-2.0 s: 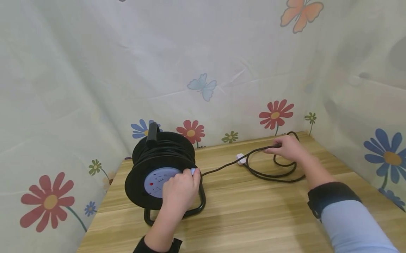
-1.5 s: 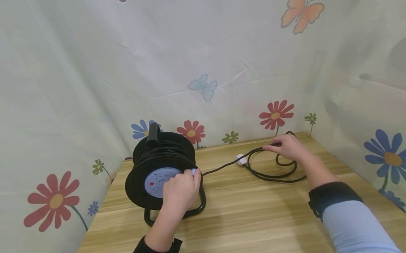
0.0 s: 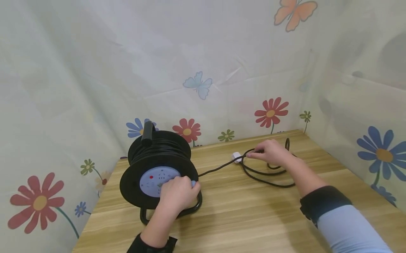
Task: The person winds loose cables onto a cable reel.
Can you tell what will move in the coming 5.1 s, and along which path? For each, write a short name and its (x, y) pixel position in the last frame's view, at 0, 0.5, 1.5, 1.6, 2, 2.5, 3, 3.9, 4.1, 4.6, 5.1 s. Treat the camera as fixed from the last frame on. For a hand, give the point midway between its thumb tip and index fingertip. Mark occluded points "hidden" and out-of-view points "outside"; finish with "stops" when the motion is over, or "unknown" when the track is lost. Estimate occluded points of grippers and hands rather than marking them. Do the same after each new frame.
black cable with white plug: (245, 155) (241, 163) (238, 178) (237, 177) (234, 182) (229, 186) (227, 193) (224, 162) (239, 156) (246, 153) (249, 147)
left hand: (196, 186) (194, 192) (184, 206) (183, 206) (174, 209) (162, 210) (150, 211) stops
right hand: (253, 158) (248, 162) (231, 167) (231, 168) (223, 170) (214, 173) (206, 176) (234, 163) (251, 157) (257, 154) (252, 140)

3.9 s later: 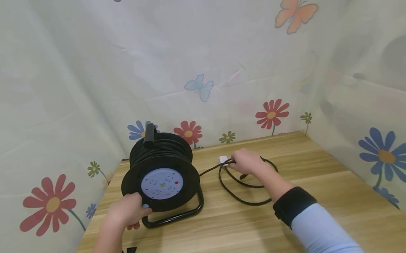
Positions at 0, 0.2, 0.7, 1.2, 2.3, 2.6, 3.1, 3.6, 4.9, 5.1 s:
black cable with white plug: (226, 164) (241, 158) (247, 155) (251, 149) (267, 160) (273, 161) (273, 159) (271, 160) (259, 164) (257, 164)
left hand: (151, 214) (150, 213) (150, 214) (150, 214) (149, 214) (149, 214) (147, 213) (143, 210) (132, 194) (133, 190)
right hand: (236, 165) (252, 159) (258, 156) (253, 141) (271, 138) (272, 136) (271, 138) (267, 143) (248, 154) (245, 155)

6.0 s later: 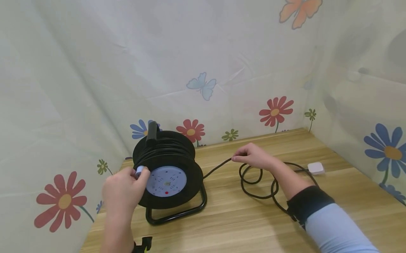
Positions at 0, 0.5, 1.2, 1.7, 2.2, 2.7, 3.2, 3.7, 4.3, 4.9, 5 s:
black cable with white plug: (251, 183) (243, 187) (236, 190) (235, 191) (235, 190) (237, 190) (246, 185) (254, 168) (251, 161) (253, 153) (254, 153)
left hand: (145, 175) (157, 169) (177, 167) (182, 165) (190, 167) stops
right hand: (235, 159) (226, 163) (215, 168) (213, 170) (210, 175) (223, 176) (238, 166) (252, 151) (251, 146) (258, 147) (259, 149)

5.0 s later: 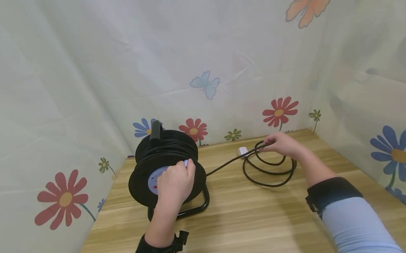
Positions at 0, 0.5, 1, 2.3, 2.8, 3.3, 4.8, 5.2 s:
black cable with white plug: (257, 153) (265, 150) (269, 146) (258, 154) (255, 167) (252, 174) (243, 183) (238, 187)
left hand: (192, 167) (191, 167) (192, 168) (201, 176) (204, 182) (203, 190) (188, 209) (182, 210)
right hand: (262, 149) (273, 140) (274, 142) (262, 150) (254, 156) (244, 159) (225, 168) (221, 172)

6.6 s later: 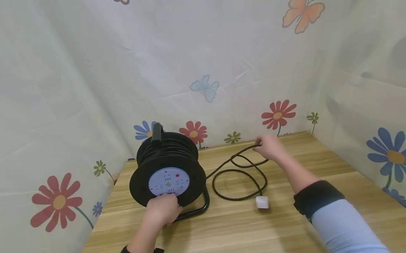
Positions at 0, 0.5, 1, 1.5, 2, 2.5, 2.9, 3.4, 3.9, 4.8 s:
black cable with white plug: (246, 167) (268, 166) (269, 163) (269, 164) (269, 165) (263, 172) (254, 176) (244, 179) (235, 182) (221, 186)
left hand: (182, 211) (183, 211) (181, 211) (180, 209) (174, 209) (159, 210) (152, 207) (145, 201) (142, 197) (147, 179)
right hand: (255, 148) (262, 148) (276, 150) (276, 148) (272, 152) (260, 157) (253, 160) (241, 161) (233, 164) (215, 171)

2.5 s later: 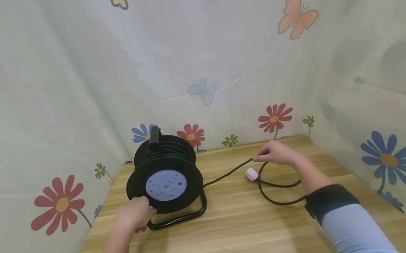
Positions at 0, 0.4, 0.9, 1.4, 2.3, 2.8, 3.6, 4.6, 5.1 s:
black cable with white plug: (259, 175) (251, 178) (241, 182) (232, 184) (218, 189) (217, 191) (217, 190) (248, 150) (250, 145)
left hand: (156, 213) (149, 210) (143, 204) (139, 200) (144, 182) (149, 179) stops
right hand: (257, 160) (250, 163) (238, 164) (230, 167) (212, 174) (209, 177) (221, 174) (256, 150) (264, 147)

